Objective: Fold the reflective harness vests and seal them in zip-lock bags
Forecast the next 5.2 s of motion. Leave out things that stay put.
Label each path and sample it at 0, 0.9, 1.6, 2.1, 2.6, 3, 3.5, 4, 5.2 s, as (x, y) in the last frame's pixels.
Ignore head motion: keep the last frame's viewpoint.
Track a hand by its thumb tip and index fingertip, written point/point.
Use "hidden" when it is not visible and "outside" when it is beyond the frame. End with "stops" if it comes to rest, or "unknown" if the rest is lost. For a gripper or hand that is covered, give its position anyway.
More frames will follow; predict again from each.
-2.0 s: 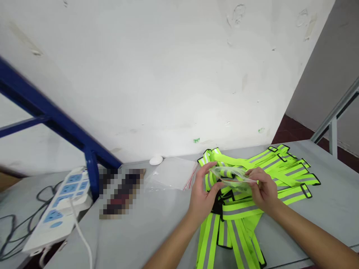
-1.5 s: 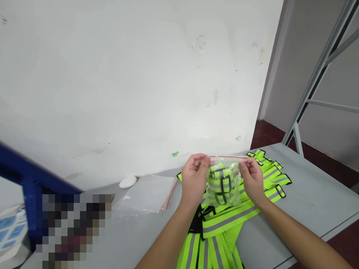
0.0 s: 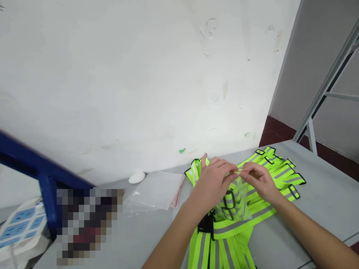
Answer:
zip-lock bag with folded reflective vest: (231, 198) (231, 199) (228, 195) (250, 179) (249, 185) (250, 182) (234, 188) (235, 192) (238, 195)
left hand: (237, 174)/(240, 174) (236, 175)/(237, 181) (216, 168)/(215, 174) (190, 159)/(186, 165) (242, 183)/(243, 176) (234, 173)/(234, 179) (232, 163)/(231, 169) (236, 169)/(231, 169) (225, 177)/(218, 183)
right hand: (241, 173)/(244, 179) (241, 176)/(248, 184) (240, 170)/(248, 177) (256, 154)/(262, 161) (254, 160)/(254, 166) (253, 162)/(253, 161) (247, 169)/(249, 170) (242, 168)/(245, 171) (241, 173)/(243, 174)

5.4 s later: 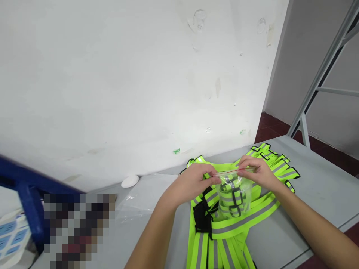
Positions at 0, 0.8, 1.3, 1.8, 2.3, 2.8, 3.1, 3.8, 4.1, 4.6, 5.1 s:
zip-lock bag with folded reflective vest: (234, 195) (235, 197) (236, 201) (236, 199) (236, 203) (235, 204) (236, 201) (237, 161) (231, 160) (223, 157) (233, 155)
left hand: (223, 178)/(217, 185) (226, 177)/(219, 187) (232, 177)/(231, 181) (231, 178)/(230, 182) (234, 180)/(232, 185) (227, 178)/(215, 187) (228, 173)/(212, 180) (227, 180)/(227, 171) (227, 184)/(226, 173) (228, 184)/(228, 173) (233, 163)/(232, 148)
right hand: (238, 173)/(240, 174) (235, 178)/(235, 175) (234, 181)/(234, 179) (237, 178)/(240, 180) (236, 180)/(237, 183) (235, 177)/(238, 181) (235, 174)/(240, 179) (247, 153)/(249, 156) (240, 160)/(245, 147) (233, 159)/(225, 152) (247, 158)/(231, 150)

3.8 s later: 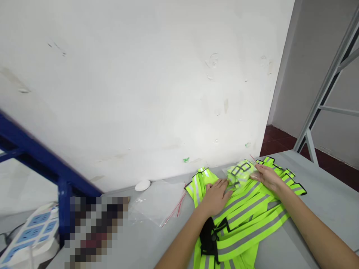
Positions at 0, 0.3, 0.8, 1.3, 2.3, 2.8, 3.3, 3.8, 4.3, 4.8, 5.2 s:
zip-lock bag with folded reflective vest: (241, 172) (236, 170) (228, 168) (237, 166) (237, 169) stops
neon reflective harness vest with black buckle: (236, 232) (236, 232) (236, 232) (236, 232) (236, 232) (228, 249) (224, 218) (224, 224) (226, 214) (230, 216) (226, 214)
left hand: (232, 190)/(231, 181) (231, 193)/(231, 183) (232, 194)/(232, 183) (237, 174)/(237, 159) (229, 184)/(231, 172) (200, 205)/(205, 199) (197, 212)/(205, 207) (195, 203)/(199, 198) (205, 219)/(212, 201) (201, 185)/(199, 182) (210, 185)/(198, 174)
right hand: (251, 164)/(254, 168) (244, 171)/(249, 159) (238, 170)/(231, 163) (251, 170)/(236, 161) (248, 204)/(233, 198) outside (208, 220)/(200, 214) (209, 268)/(189, 258) (240, 196)/(240, 208) (207, 267)/(207, 261) outside/(206, 253)

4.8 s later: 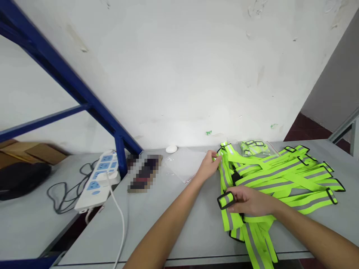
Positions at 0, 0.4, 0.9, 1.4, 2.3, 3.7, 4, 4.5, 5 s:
neon reflective harness vest with black buckle: (250, 181) (248, 180) (247, 180) (247, 183) (249, 184) (246, 185) (247, 186) (247, 175) (244, 174)
left hand: (220, 155)/(218, 153) (228, 157)/(217, 146) (222, 161)/(215, 154) (227, 149)/(219, 144) (223, 152)/(218, 142) (226, 183)/(215, 161) (233, 191)/(222, 162) (231, 169)/(217, 152) (231, 174)/(221, 159)
right hand: (226, 211)/(225, 209) (231, 217)/(224, 204) (232, 209)/(228, 203) (247, 206)/(241, 201) (239, 228)/(235, 217) (248, 239)/(231, 219) (249, 237)/(234, 230) (257, 245)/(247, 232) (241, 223)/(234, 226)

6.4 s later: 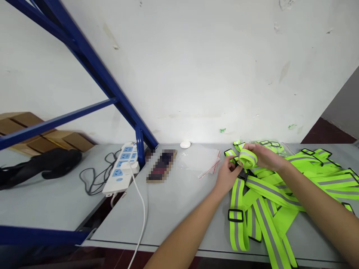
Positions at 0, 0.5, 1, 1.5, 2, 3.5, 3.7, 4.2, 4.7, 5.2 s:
neon reflective harness vest with black buckle: (254, 183) (252, 184) (252, 182) (252, 181) (255, 174) (260, 158) (255, 159) (247, 166) stops
left hand: (242, 165)/(237, 159) (240, 170)/(239, 158) (245, 170)/(242, 163) (238, 166)/(237, 175) (235, 169)/(234, 171) (215, 152)/(206, 158) (211, 149)/(204, 153) (212, 152)/(205, 152) (217, 151)/(210, 148) (227, 152)/(229, 140)
right hand: (247, 146)/(243, 154) (236, 164)/(238, 159) (237, 141)/(241, 144) (236, 140)/(240, 144) (246, 128)/(249, 133) (285, 126)/(286, 134) (274, 134)/(278, 134) (249, 145)/(242, 143) (240, 157)/(238, 143) (243, 150)/(245, 137)

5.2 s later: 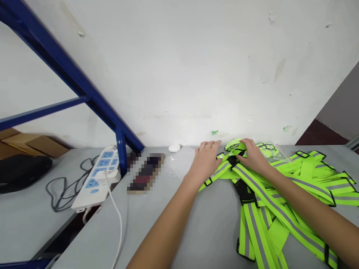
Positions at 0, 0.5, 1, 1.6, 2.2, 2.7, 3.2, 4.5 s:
neon reflective harness vest with black buckle: (240, 170) (240, 169) (241, 170) (241, 171) (242, 171) (238, 172) (243, 173) (238, 184)
left hand: (220, 158)/(222, 144) (229, 152)/(233, 142) (225, 148)/(232, 144) (226, 157)/(235, 152) (237, 162)/(231, 159) (231, 167)/(225, 162) (239, 166)/(233, 162) (235, 170)/(234, 169)
right hand: (238, 155)/(239, 141) (238, 149)/(239, 138) (235, 152)/(236, 138) (246, 149)/(236, 142) (245, 143)/(239, 146) (234, 153)/(239, 153) (240, 152)/(240, 148) (230, 216)/(219, 216)

